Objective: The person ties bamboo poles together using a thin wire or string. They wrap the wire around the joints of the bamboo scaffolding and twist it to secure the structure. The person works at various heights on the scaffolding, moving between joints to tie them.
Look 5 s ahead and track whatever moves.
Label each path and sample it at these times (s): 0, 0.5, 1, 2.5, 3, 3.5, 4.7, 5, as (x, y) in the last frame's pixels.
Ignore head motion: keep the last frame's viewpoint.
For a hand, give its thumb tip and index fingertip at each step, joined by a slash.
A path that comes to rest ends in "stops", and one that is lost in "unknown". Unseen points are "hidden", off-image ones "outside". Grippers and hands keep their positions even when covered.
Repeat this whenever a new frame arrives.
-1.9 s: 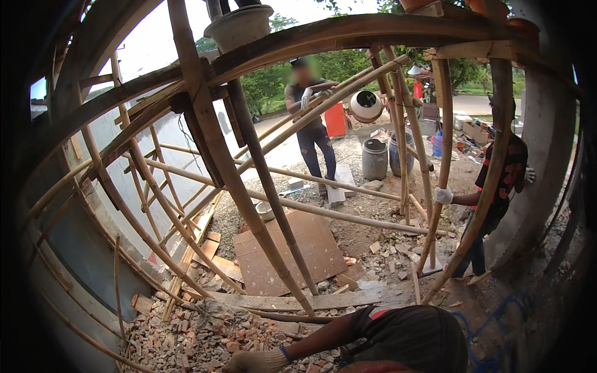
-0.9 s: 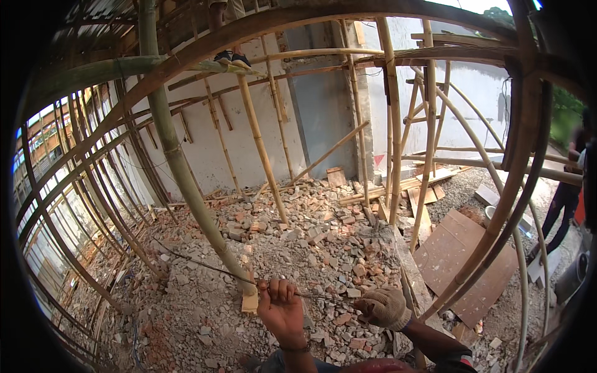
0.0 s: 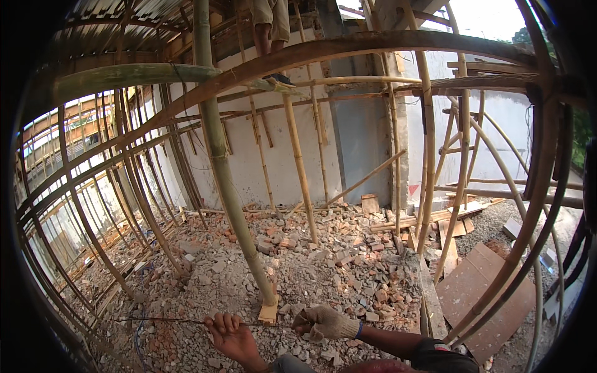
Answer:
bunch of thin tie wire: (205, 323) (231, 328) (229, 338) (251, 358) (233, 343) (245, 354) (276, 342) (259, 342)
left hand: (208, 322)/(211, 324) (232, 330)/(241, 324) (222, 339)/(237, 349) (254, 357)/(264, 353) (240, 346)/(251, 355) (233, 352)/(244, 356) (250, 336)/(258, 335) (239, 334)/(248, 338)
right hand: (301, 333)/(299, 328) (297, 334)/(297, 322) (294, 355)/(303, 353) (315, 366)/(305, 357) (295, 356)/(297, 363) (309, 362)/(312, 356) (322, 342)/(326, 341) (311, 362)/(307, 363)

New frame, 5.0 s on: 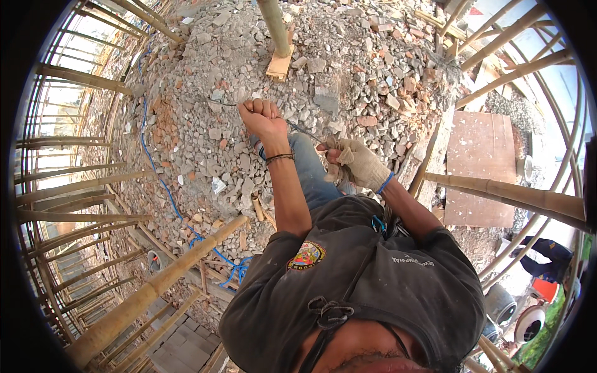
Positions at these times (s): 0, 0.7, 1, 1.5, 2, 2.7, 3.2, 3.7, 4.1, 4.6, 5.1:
bunch of thin tie wire: (266, 114) (274, 117) (286, 113) (297, 134) (331, 128) (385, 120) (365, 87) (263, 45) (271, 56) (277, 63) (281, 68)
left hand: (240, 103)/(251, 108) (239, 98)/(252, 107) (244, 94)/(261, 101) (246, 103)/(255, 114) (258, 94)/(267, 99) (329, 103)/(332, 106) (306, 121)/(299, 114) (281, 163)/(282, 165) (263, 165)/(265, 166) (243, 153)/(246, 152) (208, 143)/(216, 136)
right hand: (330, 152)/(323, 151) (334, 166)/(328, 166) (350, 159)/(355, 150) (346, 166)/(348, 172) (357, 146)/(345, 153) (427, 165)/(420, 163) (434, 157)/(426, 151) (281, 64)/(281, 64) (236, 20)/(237, 20) (270, 50)/(270, 54) (302, 67)/(291, 70)

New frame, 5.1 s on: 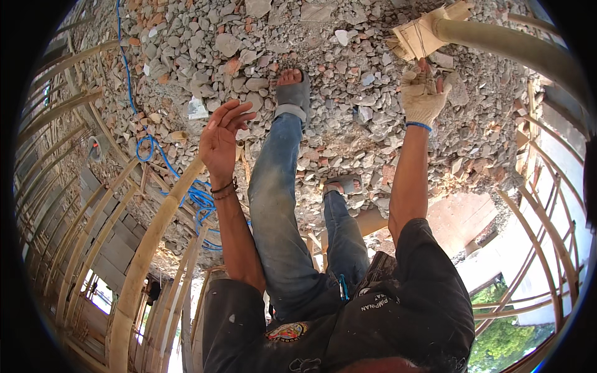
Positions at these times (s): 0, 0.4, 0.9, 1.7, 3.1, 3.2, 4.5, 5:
bunch of thin tie wire: (416, 42) hidden hidden (435, 118) hidden hidden hidden hidden
left hand: (213, 124)/(235, 101) (211, 127)/(225, 85) (102, 227)/(103, 190) (221, 112)/(243, 110) (291, 127)/(294, 136) (291, 128)/(294, 137) (311, 119)/(307, 126) (351, 157)/(347, 148)
right hand: (446, 81)/(427, 61) (437, 35)/(440, 23) (478, 108)/(454, 85) (455, 143)/(446, 133) (407, 144)/(407, 147) (407, 143)/(406, 145) (408, 142)/(406, 137) (449, 191)/(445, 188)

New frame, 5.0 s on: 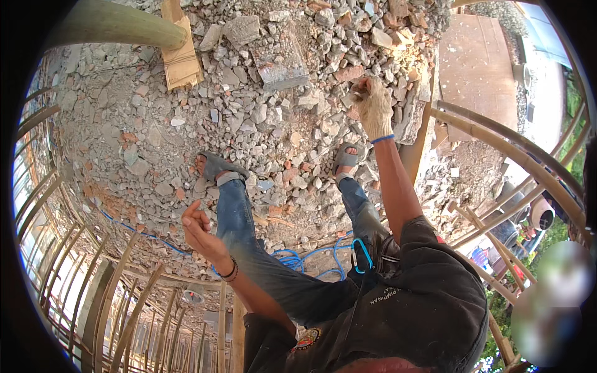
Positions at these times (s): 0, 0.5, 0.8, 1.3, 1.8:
left hand: (184, 217)/(199, 202) (159, 311)/(178, 295) outside (464, 369)/(460, 334) (468, 323)/(461, 292)
right hand: (374, 78)/(365, 82) (377, 162)/(354, 166) (503, 339)/(460, 356) unknown

